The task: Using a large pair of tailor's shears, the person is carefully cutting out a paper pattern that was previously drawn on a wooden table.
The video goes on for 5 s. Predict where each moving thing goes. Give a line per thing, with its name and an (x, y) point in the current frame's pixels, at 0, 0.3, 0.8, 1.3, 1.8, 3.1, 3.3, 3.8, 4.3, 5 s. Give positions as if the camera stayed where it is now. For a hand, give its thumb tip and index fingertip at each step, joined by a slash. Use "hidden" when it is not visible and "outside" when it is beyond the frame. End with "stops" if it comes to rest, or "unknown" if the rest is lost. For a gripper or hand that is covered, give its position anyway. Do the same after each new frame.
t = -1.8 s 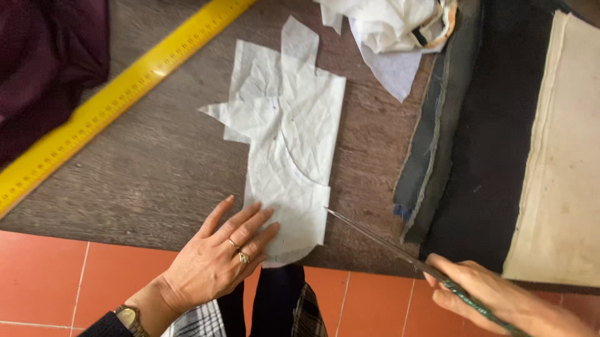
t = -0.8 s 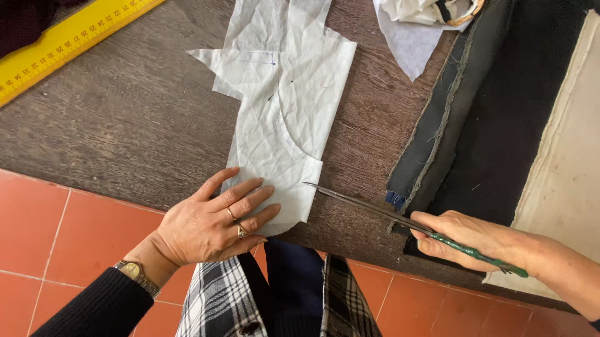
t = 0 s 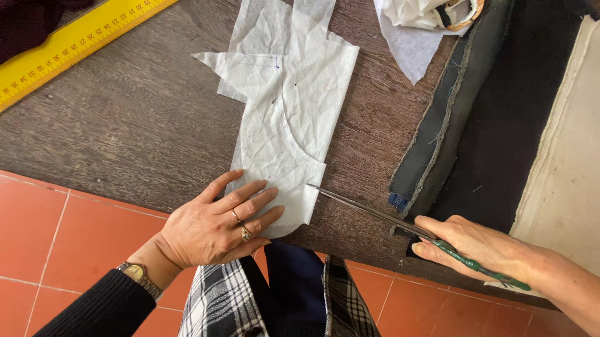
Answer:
green-handled tailor's shears: (417, 231) (412, 232) (406, 234) (395, 236) (392, 242) (366, 250) (358, 246) (353, 251) (344, 250) (335, 249)
left hand: (270, 240)/(281, 210) (270, 239)/(281, 209) (271, 238)/(281, 209) (271, 235)/(281, 208) (270, 233)/(281, 208) (235, 194)/(253, 167) (236, 195)/(252, 169) (236, 192)/(253, 169) (236, 191)/(254, 167) (220, 156)/(245, 131)
right hand: (412, 247)/(440, 249) (405, 247)/(432, 252) (397, 249)/(424, 256) (385, 250)/(410, 259) (382, 255)/(392, 261) (356, 262)/(368, 275) (347, 257)/(365, 271) (345, 265)/(358, 279) (335, 256)/(342, 242) (324, 262)/(331, 275)

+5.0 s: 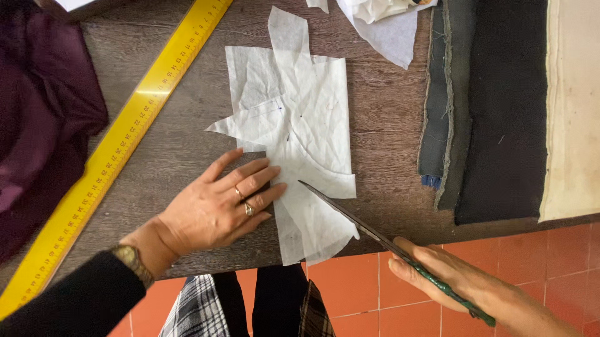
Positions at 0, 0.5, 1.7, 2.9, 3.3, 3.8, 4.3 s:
green-handled tailor's shears: (396, 250) (377, 252) (361, 257) (346, 255) (339, 251) (331, 243) (329, 241)
left hand: (271, 214)/(285, 186) (267, 209)/(280, 184) (248, 194)/(267, 161) (247, 194)/(266, 165) (246, 193)/(265, 163) stops
right hand: (391, 266)/(402, 274) (370, 265)/(382, 276) (351, 267)/(352, 277) (334, 262)/(324, 256) (326, 255)/(315, 239) (319, 246)/(310, 239) (315, 242)/(308, 243)

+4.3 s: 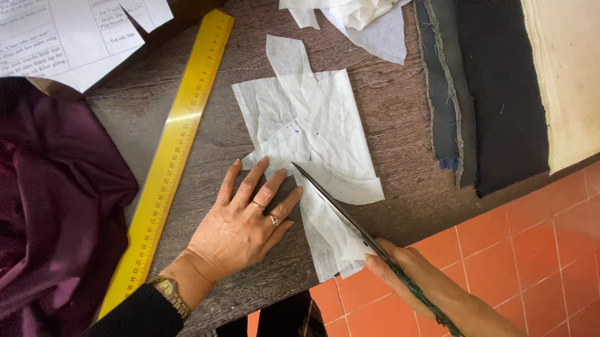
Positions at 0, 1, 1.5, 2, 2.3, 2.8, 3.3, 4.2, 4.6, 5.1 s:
green-handled tailor's shears: (376, 247) (362, 241) (357, 239) (347, 231) (358, 234) (398, 241) (413, 174) (410, 134) (397, 128) (393, 124)
layered white fabric offcut with a curved edge: hidden hidden hidden hidden hidden (312, 233) (322, 243) stops
left hand: (292, 224)/(300, 191) (292, 223)/(298, 190) (290, 221)/(297, 188) (288, 220)/(297, 188) (288, 218)/(295, 188) (286, 224)/(291, 210) (309, 237)/(292, 221) (264, 174)/(262, 184) (279, 175)/(282, 187) (282, 195)/(277, 209)
right hand: (366, 253)/(354, 252) (353, 248)/(344, 249) (344, 243)/(324, 229) (337, 238)/(344, 256) (385, 286)/(350, 239) (467, 316)/(401, 252) (426, 190)/(410, 183) (420, 136)/(436, 150) (400, 128)/(421, 143) (397, 127)/(421, 139)

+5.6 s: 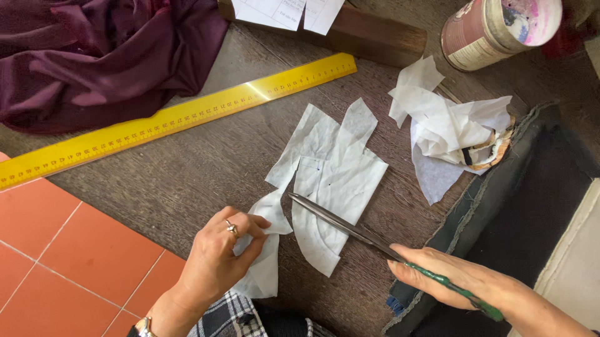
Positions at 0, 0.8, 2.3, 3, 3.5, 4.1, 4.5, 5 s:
green-handled tailor's shears: (391, 253) (383, 236) (419, 233) (421, 216) (416, 197) (417, 196) stops
layered white fabric offcut with a curved edge: (262, 248) (260, 250) (160, 181) stops
left hand: (261, 232)/(256, 239) (261, 237)/(253, 246) (306, 208)/(318, 187) stops
right hand: (398, 272)/(393, 245) (388, 254)/(383, 227) (432, 234)/(413, 257) (434, 219)/(415, 234) (415, 216)/(437, 212) (416, 212)/(436, 211) (418, 210)/(435, 208) (432, 212)/(419, 192)

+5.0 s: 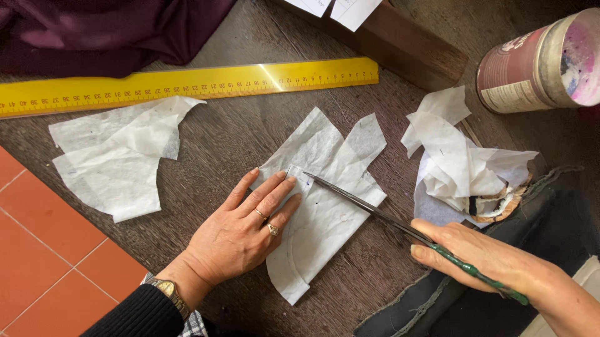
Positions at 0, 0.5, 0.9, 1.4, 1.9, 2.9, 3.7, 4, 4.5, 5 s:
green-handled tailor's shears: (412, 232) (400, 227) (399, 226) (420, 266) outside outside outside outside (407, 324) (408, 318)
white interfacing sheet with a pointed tab: (340, 173) (340, 173) (340, 173) (340, 173) (340, 173) (333, 178) (338, 194) (376, 122) (411, 16) (411, 16)
layered white fabric offcut with a curved edge: (118, 157) (118, 157) (118, 157) (118, 157) (118, 157) (118, 157) (118, 157) (118, 157) (132, 163) (179, 160)
left hand: (282, 228)/(299, 200) (284, 230)/(300, 201) (283, 230)/(299, 199) (281, 230)/(301, 199) (271, 226)/(292, 210) (289, 168)/(283, 146) (363, 181)/(375, 188) (426, 75)/(456, 58) (178, 121)/(164, 122) (189, 234)/(196, 221)
right hand: (420, 257)/(411, 229) (395, 245)/(420, 249) (394, 246)/(415, 243) (411, 287)/(422, 284) outside outside outside outside (393, 336)/outside (394, 336)/outside

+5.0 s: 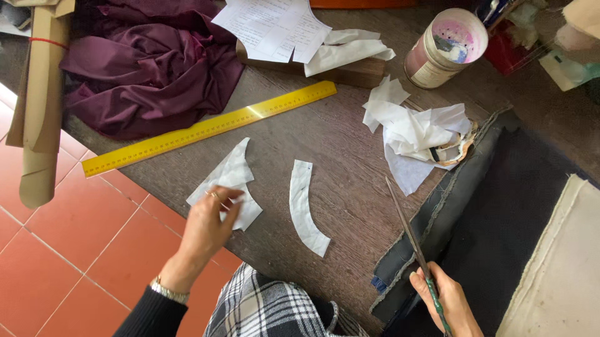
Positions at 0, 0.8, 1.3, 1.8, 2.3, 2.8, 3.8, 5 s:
green-handled tailor's shears: (420, 257) (352, 238) (287, 193) (428, 241) (438, 271) (434, 265) (439, 265) (465, 241)
layered white fabric offcut with a curved edge: (226, 186) (227, 193) (233, 202) (228, 215) stops
small white fabric snippet: hidden hidden hidden (287, 153) (510, 193) (529, 205) hidden hidden
bunch of orange, white and black fabric trimmings: (454, 150) (454, 150) (454, 150) (454, 150) (454, 150) (453, 146) (538, 198) (538, 198)
left hand: (242, 202)/(244, 196) (214, 158)/(209, 159) (208, 169)/(204, 156) (283, 151)/(284, 146) (518, 181)/(524, 184) (447, 123)/(452, 129) (544, 186)/(557, 169) (290, 163)/(290, 150)
right hand: (411, 273)/(418, 286) (360, 244)/(343, 262) (288, 188)/(296, 221) (411, 250)/(433, 259) (421, 272)/(447, 280) (418, 272)/(447, 283) (420, 274)/(449, 279) (469, 270)/(478, 242)

